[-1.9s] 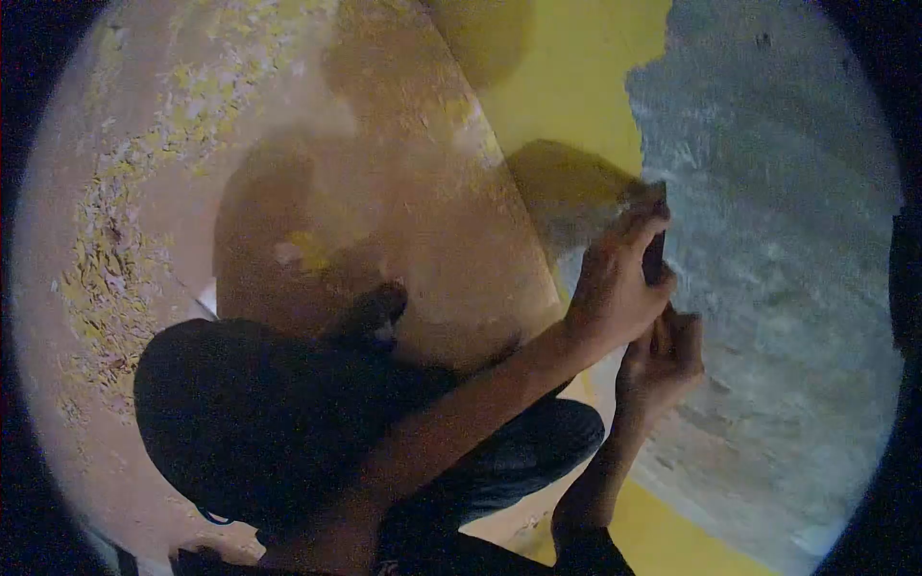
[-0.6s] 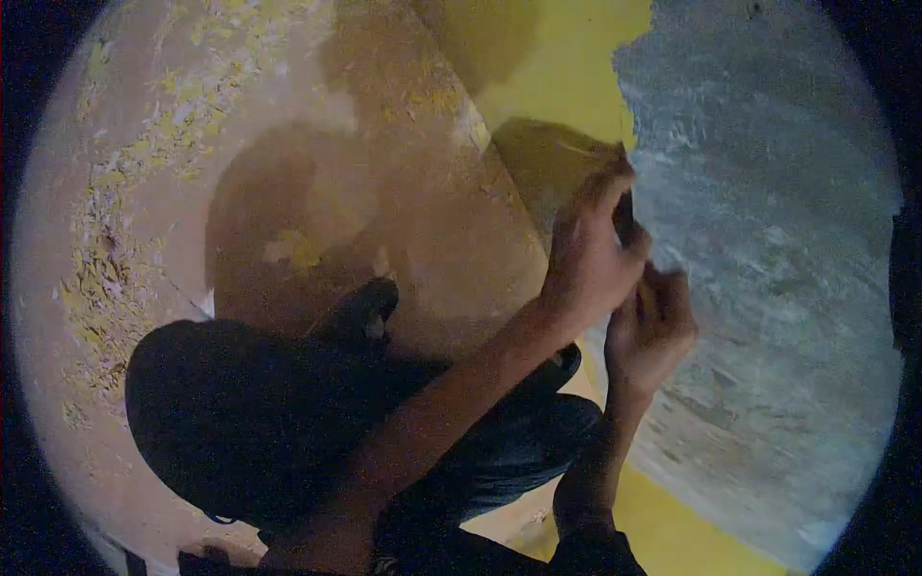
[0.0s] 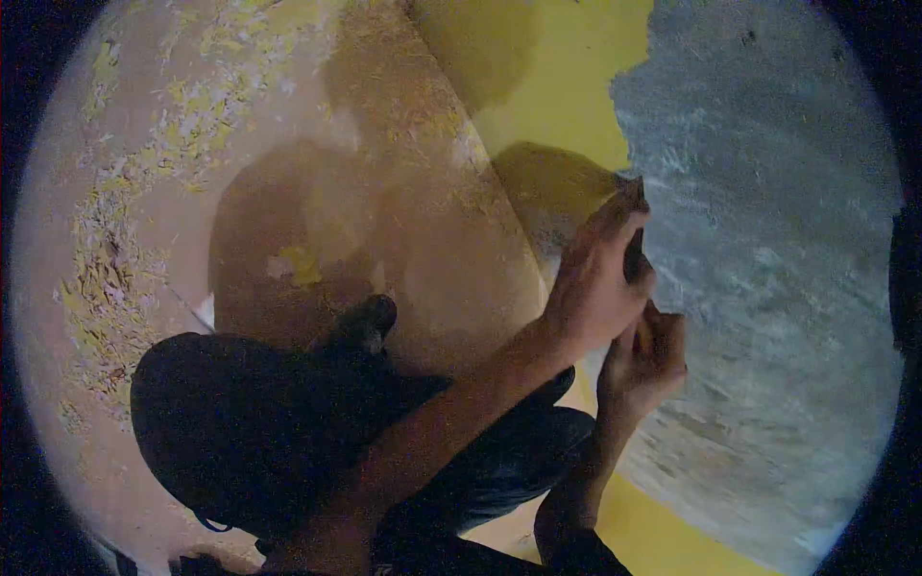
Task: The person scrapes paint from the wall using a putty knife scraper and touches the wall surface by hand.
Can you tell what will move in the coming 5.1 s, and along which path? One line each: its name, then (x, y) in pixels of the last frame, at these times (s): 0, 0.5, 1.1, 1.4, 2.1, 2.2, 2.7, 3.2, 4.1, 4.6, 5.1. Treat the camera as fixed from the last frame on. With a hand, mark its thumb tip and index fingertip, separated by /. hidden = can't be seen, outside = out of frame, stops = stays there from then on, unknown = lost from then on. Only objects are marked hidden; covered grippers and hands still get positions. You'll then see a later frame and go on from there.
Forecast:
putty knife with yellow handle: (635, 256) (630, 253) (621, 242) (604, 217) (613, 285) (610, 281) (608, 280) (596, 286) (580, 257) (594, 255) (593, 262)
left hand: (643, 253)/(647, 203) (633, 244)/(640, 207) (628, 249)/(629, 196) (614, 240)/(613, 193) (622, 289)/(618, 242) (615, 286)/(611, 244) (613, 281)/(616, 240) (603, 287)/(604, 246) (591, 267)/(584, 228) (607, 275)/(606, 232) (608, 279)/(604, 234)
right hand: (628, 308)/(639, 313) (615, 293)/(624, 302) (618, 290)/(629, 303) (605, 280)/(618, 293) (610, 328)/(619, 329) (612, 320)/(619, 330) (603, 319)/(610, 330) (585, 317)/(599, 331) (584, 316)/(595, 326) (590, 314)/(604, 322) (596, 314)/(605, 321)

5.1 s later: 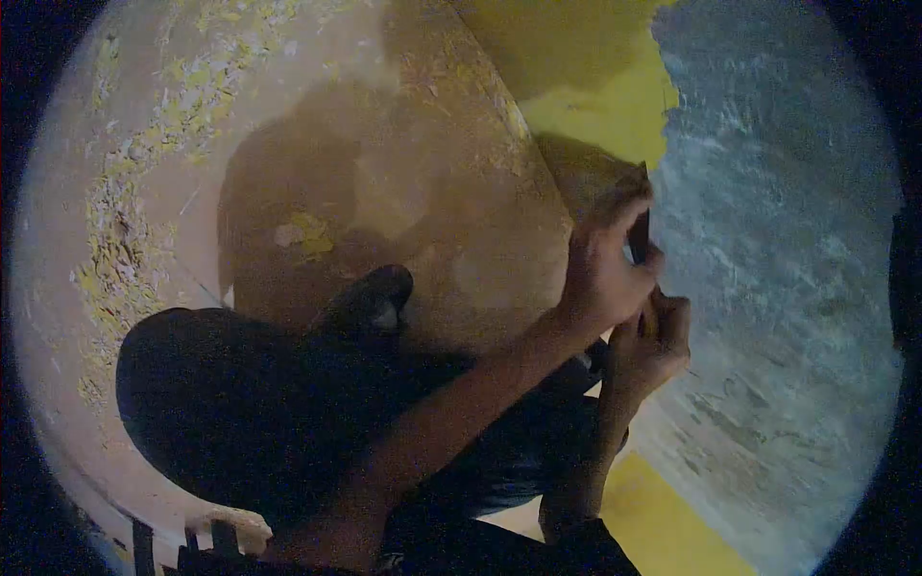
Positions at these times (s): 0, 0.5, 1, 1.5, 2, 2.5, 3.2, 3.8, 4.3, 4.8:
putty knife with yellow handle: (640, 239) (639, 239) (629, 238) (637, 238) (644, 249) (652, 243) (651, 210) (634, 184) (644, 179) (665, 183)
left hand: (655, 261)/(653, 206) (653, 254)/(647, 202) (642, 253)/(636, 204) (649, 249)/(645, 200) (659, 266)/(662, 210) (664, 255)/(670, 197) (669, 221)/(663, 152) (663, 224)/(656, 159) (661, 204)/(656, 136) (681, 206)/(676, 130)
right hand: (639, 302)/(649, 312) (634, 293)/(645, 303) (626, 301)/(636, 316) (629, 291)/(642, 312) (639, 313)/(650, 330) (650, 302)/(657, 324) (657, 287)/(668, 303) (636, 254)/(649, 273) (647, 249)/(661, 273) (664, 260)/(677, 284)

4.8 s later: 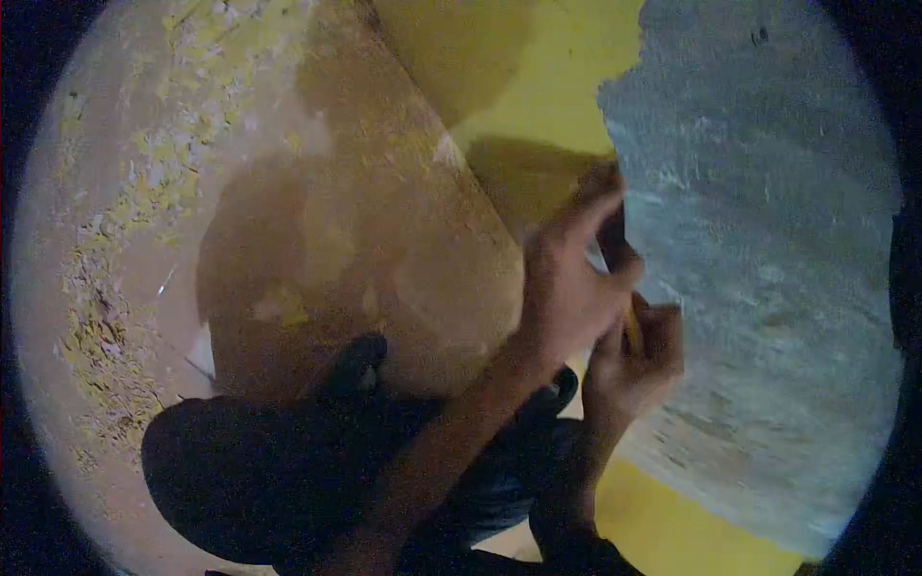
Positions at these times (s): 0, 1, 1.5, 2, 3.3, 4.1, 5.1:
putty knife with yellow handle: (614, 242) (603, 212) (628, 270) (668, 509) outside outside hidden
left hand: (629, 258)/(623, 193) (615, 221)/(606, 160) (625, 204)/(608, 174) (643, 533)/(634, 519) outside outside (646, 557)/(631, 537)
right hand: (617, 308)/(629, 325) (605, 269)/(618, 287) (625, 326)/(636, 335) (632, 545)/(631, 535) outside outside outside

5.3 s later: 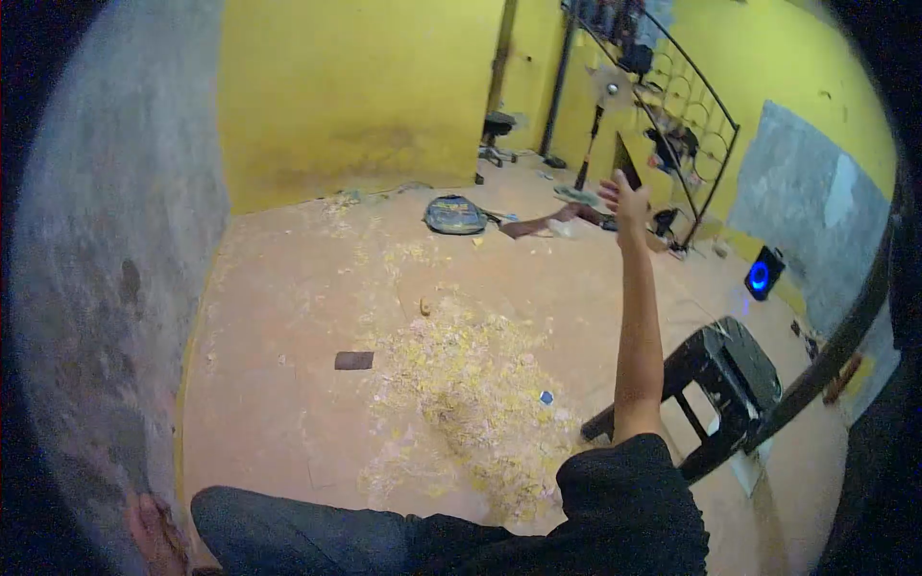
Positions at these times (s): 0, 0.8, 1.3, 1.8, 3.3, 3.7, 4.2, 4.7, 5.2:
putty knife with yellow handle: hidden (297, 453) (319, 453) (326, 454) (231, 492) (224, 546) hidden hidden hidden
left hand: (140, 503)/(152, 501) (309, 485)/(293, 488) (324, 492)/(308, 490) (334, 491)/(319, 490) (257, 533)/(245, 528) outside/(230, 574) unknown
right hand: (618, 169)/(623, 176) (358, 384)/(274, 401) (340, 378)/(269, 396) (344, 369)/(270, 381) (314, 425)/(239, 459) (203, 483)/(161, 507) unknown

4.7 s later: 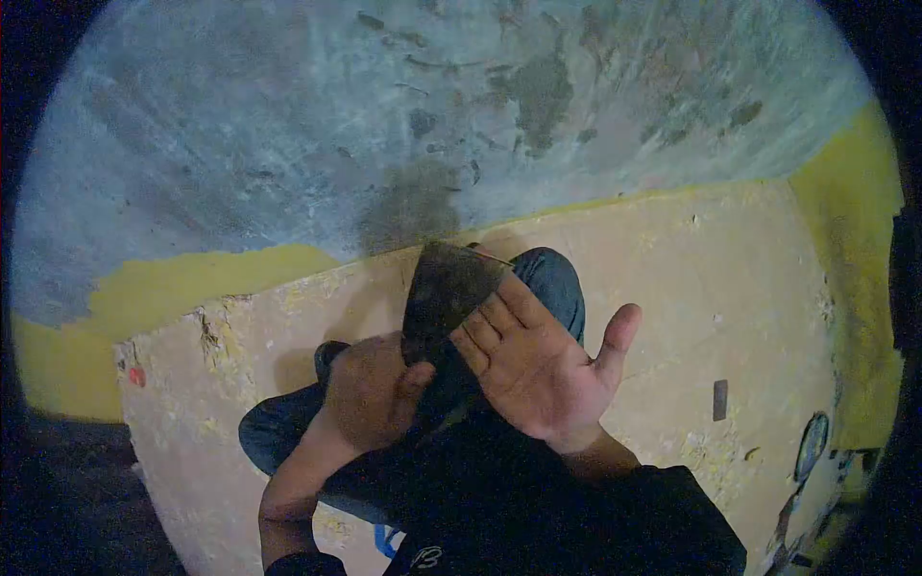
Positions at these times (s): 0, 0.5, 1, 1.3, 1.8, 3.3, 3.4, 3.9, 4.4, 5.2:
putty knife with yellow handle: (438, 310) (342, 334) (257, 390) (282, 402) (280, 403) (370, 377) (366, 392) (386, 364) (357, 378) (376, 373)
left hand: (428, 368)/(413, 351) (365, 378)/(367, 378) (279, 425)/(276, 399) (303, 439)/(308, 428) (297, 432)/(313, 435) (296, 440)/(268, 421) (225, 485)/(195, 461) outside (283, 548)/(289, 558) (297, 498)/(301, 502)
right hand: (640, 305)/(480, 268) (558, 255)/(411, 228) (338, 471)/(274, 418) (346, 408)/(297, 361) (402, 166)/(428, 93) (400, 409)/(395, 414) (393, 422)/(386, 426) (398, 418)/(400, 412) (390, 434)/(389, 428) (386, 443)/(405, 434)

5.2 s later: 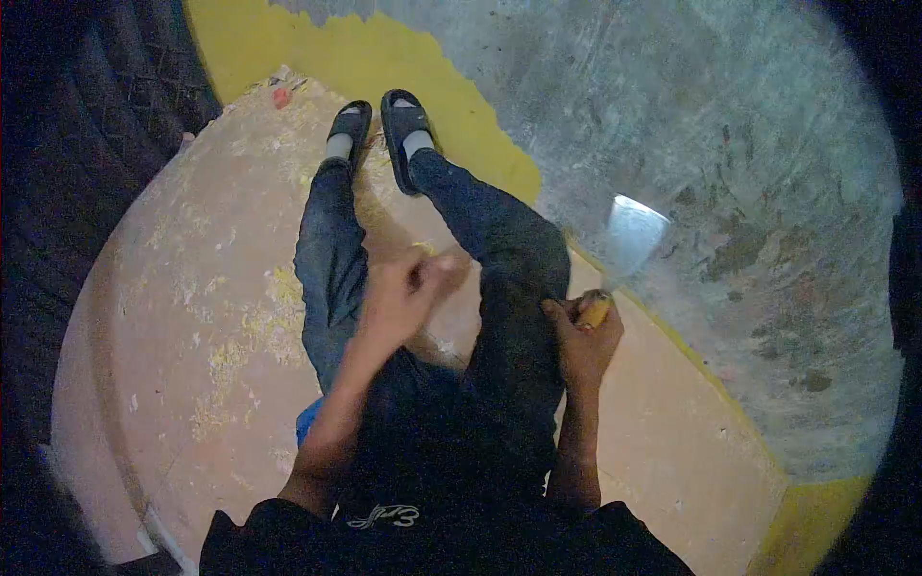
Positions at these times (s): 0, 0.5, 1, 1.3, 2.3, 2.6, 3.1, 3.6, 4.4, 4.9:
putty knife with yellow handle: (624, 256) (647, 275) (636, 87) (620, 91) (533, 92) (535, 82) (592, 92) (573, 92) (531, 182) (537, 188)
left hand: (443, 265)/(425, 274) (364, 271)/(365, 275) (192, 152)/(194, 141) (151, 164)/(153, 150) (306, 93)/(300, 98) (310, 63)/(304, 67) (296, 74)/(292, 70) (381, 80)/(370, 74) (541, 184)/(528, 173) (538, 189)/(531, 174)
right hand: (556, 303)/(580, 308) (598, 316)/(601, 323) (620, 123)/(623, 133) (600, 122)/(608, 133) (528, 119)/(540, 125) (532, 106)/(543, 113) (591, 124)/(595, 121) (587, 115)/(592, 107) (537, 197)/(542, 197) (539, 210)/(541, 204)

